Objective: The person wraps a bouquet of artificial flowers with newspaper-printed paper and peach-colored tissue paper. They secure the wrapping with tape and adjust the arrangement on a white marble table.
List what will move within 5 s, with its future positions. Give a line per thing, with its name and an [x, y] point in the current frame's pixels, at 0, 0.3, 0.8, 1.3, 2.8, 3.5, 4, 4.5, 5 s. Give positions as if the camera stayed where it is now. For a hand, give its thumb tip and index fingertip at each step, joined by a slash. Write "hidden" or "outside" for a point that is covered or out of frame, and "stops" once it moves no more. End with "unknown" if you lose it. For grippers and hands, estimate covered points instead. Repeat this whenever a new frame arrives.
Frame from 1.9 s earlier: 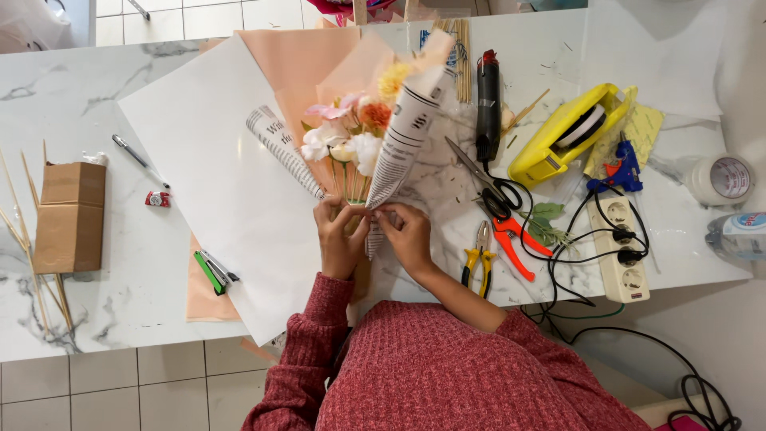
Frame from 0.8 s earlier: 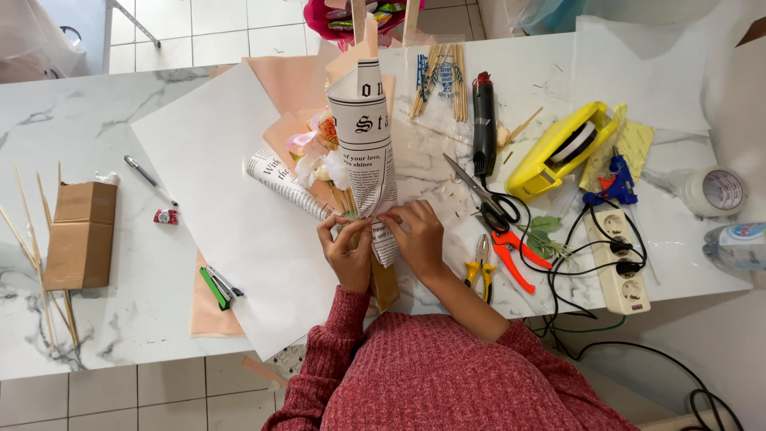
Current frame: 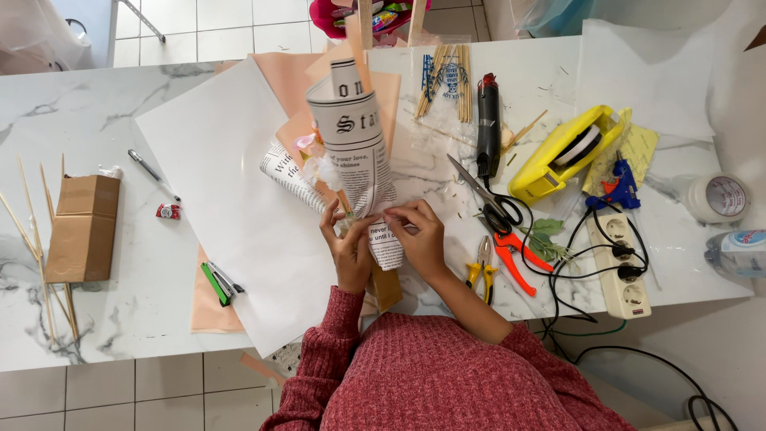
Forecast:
artificial flower bouquet in peach and newsprint wrapping: [351, 168] [352, 168] [358, 168] [348, 164] [359, 157] [366, 157] [374, 168] [375, 170] [388, 156]
left hand: [361, 227]/[375, 216] [376, 230]/[375, 217] [379, 229]/[377, 217] [375, 225]/[371, 213] [391, 223]/[395, 214] [401, 218]/[407, 213] [390, 231]/[392, 219] [390, 230]/[398, 225] [396, 229]/[402, 216]
right hand: [386, 216]/[387, 209] [390, 217]/[386, 210] [388, 216]/[396, 210] [393, 211]/[394, 207] [400, 208]/[403, 204] [405, 221]/[396, 214] [398, 231]/[392, 225] [400, 229]/[404, 221] [408, 230]/[411, 214]

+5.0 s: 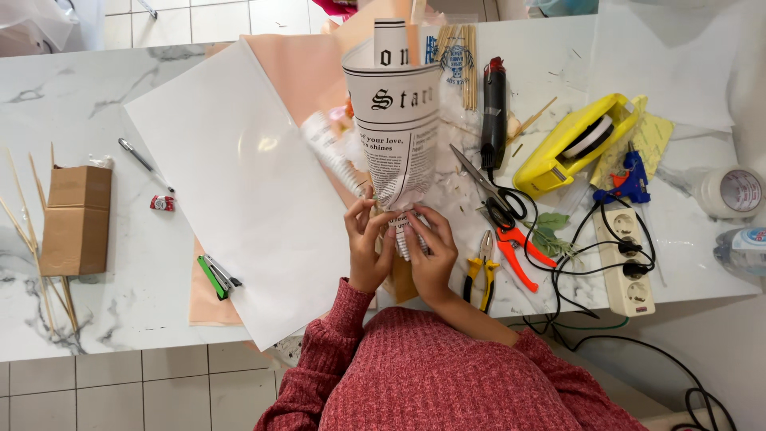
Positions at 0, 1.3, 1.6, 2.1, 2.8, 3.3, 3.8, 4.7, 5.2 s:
artificial flower bouquet in peach and newsprint wrapping: [385, 150] [374, 148] [374, 149] [374, 146] [380, 149] [398, 159] [396, 151] stops
left hand: [393, 226]/[399, 213] [401, 216]/[394, 207] [402, 219]/[391, 208] [401, 219]/[395, 208] [398, 224]/[402, 209] [413, 235]/[415, 217] stops
right hand: [406, 227]/[408, 211] [406, 224]/[419, 211] [412, 219]/[413, 208] [404, 214]/[403, 203] [409, 225]/[405, 211] [419, 231]/[419, 217] [572, 153]/[562, 155] [542, 191]/[549, 180] [541, 191]/[524, 185]

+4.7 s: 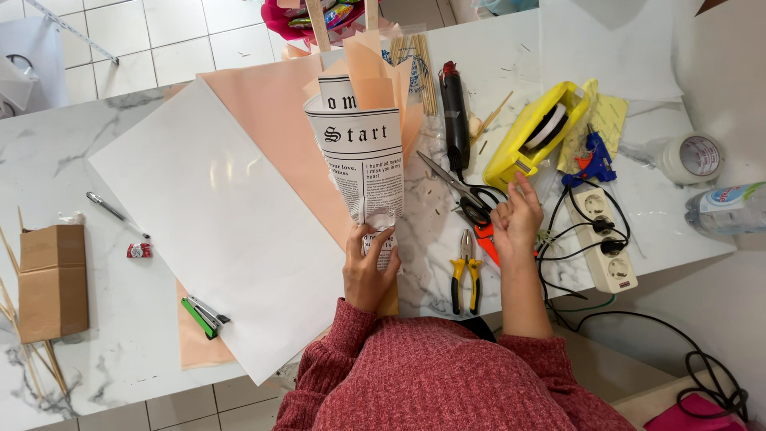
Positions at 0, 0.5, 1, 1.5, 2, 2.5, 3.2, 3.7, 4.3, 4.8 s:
right hand: [513, 185]/[519, 173] [512, 185]/[496, 181] [510, 187]/[514, 176] [519, 174]/[521, 179] [496, 204]/[501, 197] [394, 232]/[386, 229] [384, 230]/[394, 214] [399, 235]/[404, 227] [394, 228]/[398, 227] [394, 229]/[394, 226]

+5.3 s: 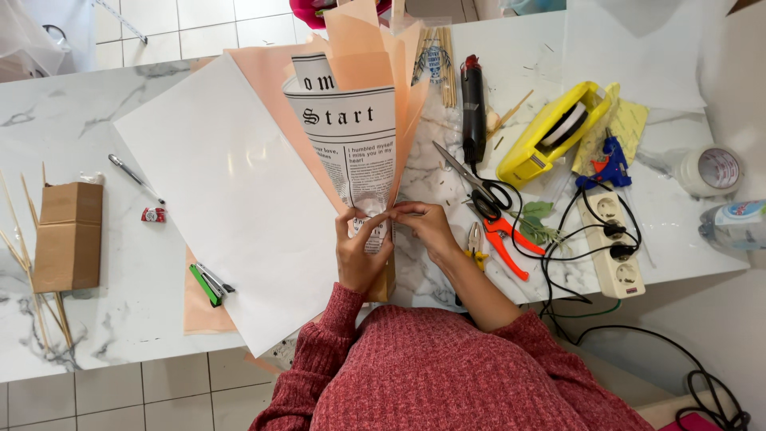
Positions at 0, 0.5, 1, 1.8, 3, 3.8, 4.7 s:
artificial flower bouquet in peach and newsprint wrapping: [363, 152] [364, 149] [380, 130] [400, 123] [397, 124] [406, 121] [412, 118]
left hand: [385, 236]/[385, 215] [392, 234]/[389, 215] [417, 218]/[400, 198] [421, 204]/[427, 192] [415, 198]/[423, 181] [414, 204]/[420, 188] [414, 203]/[417, 181]
right hand: [387, 214]/[394, 213] [397, 209]/[404, 215] [412, 197]/[418, 200] [430, 193]/[434, 194] [434, 188]/[438, 183] [445, 190]/[445, 186] [437, 207]/[434, 182]

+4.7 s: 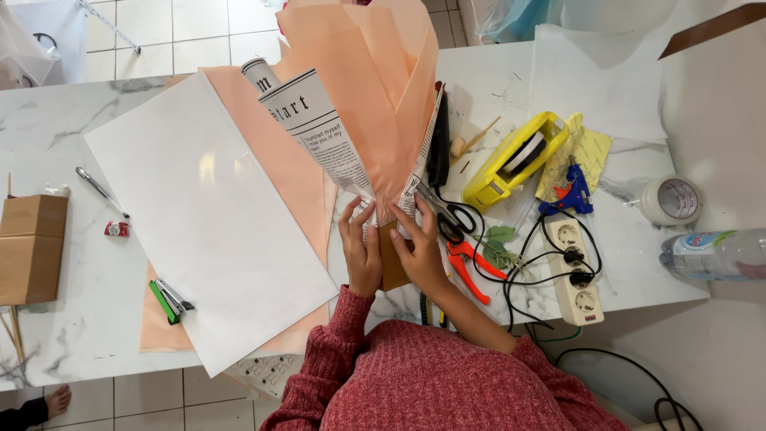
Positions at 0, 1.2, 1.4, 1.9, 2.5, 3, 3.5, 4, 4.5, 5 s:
artificial flower bouquet in peach and newsprint wrapping: [369, 144] [376, 159] [378, 162] [376, 182] [362, 179] [359, 175] [359, 177] [347, 194] [333, 206] [336, 209]
black heat gun with red tip: [439, 138] [439, 138] [439, 138] [439, 138] [439, 138] [439, 138] [439, 138] [439, 138] [429, 126] [436, 126]
left hand: [369, 227]/[373, 205] [352, 230]/[357, 209] [344, 225]/[357, 211] [338, 244]/[336, 211] [309, 193]/[318, 189] [307, 200]/[319, 188] [324, 193]/[322, 190] [298, 183]/[308, 160] [304, 152]/[311, 143] [325, 161]/[323, 162]
right hand: [393, 231]/[390, 206] [378, 212]/[404, 202] [367, 222]/[365, 203] [379, 234]/[373, 222] [373, 264]/[379, 246] [357, 271]/[362, 250] [335, 292]/[343, 279] [360, 290]/[364, 290] [425, 168]/[431, 155] [420, 156]/[429, 163]

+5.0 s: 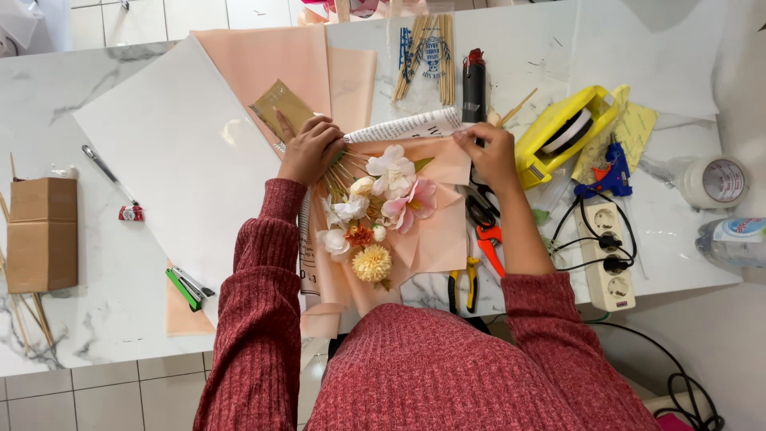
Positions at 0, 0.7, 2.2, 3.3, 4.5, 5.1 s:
artificial flower bouquet in peach and newsprint wrapping: [359, 192] [360, 197] [359, 175] [351, 176] [354, 192] [368, 174]
left hand: [347, 140]/[344, 140] [351, 153]/[345, 145] [318, 161]/[305, 151] [328, 214]/[311, 190] [354, 252]/[328, 225] [376, 239]/[363, 214]
right hand: [451, 135]/[460, 143] [455, 143]/[461, 125] [442, 152]/[440, 139] [411, 194]/[402, 196] [407, 201]/[411, 202] [399, 214]/[402, 191]

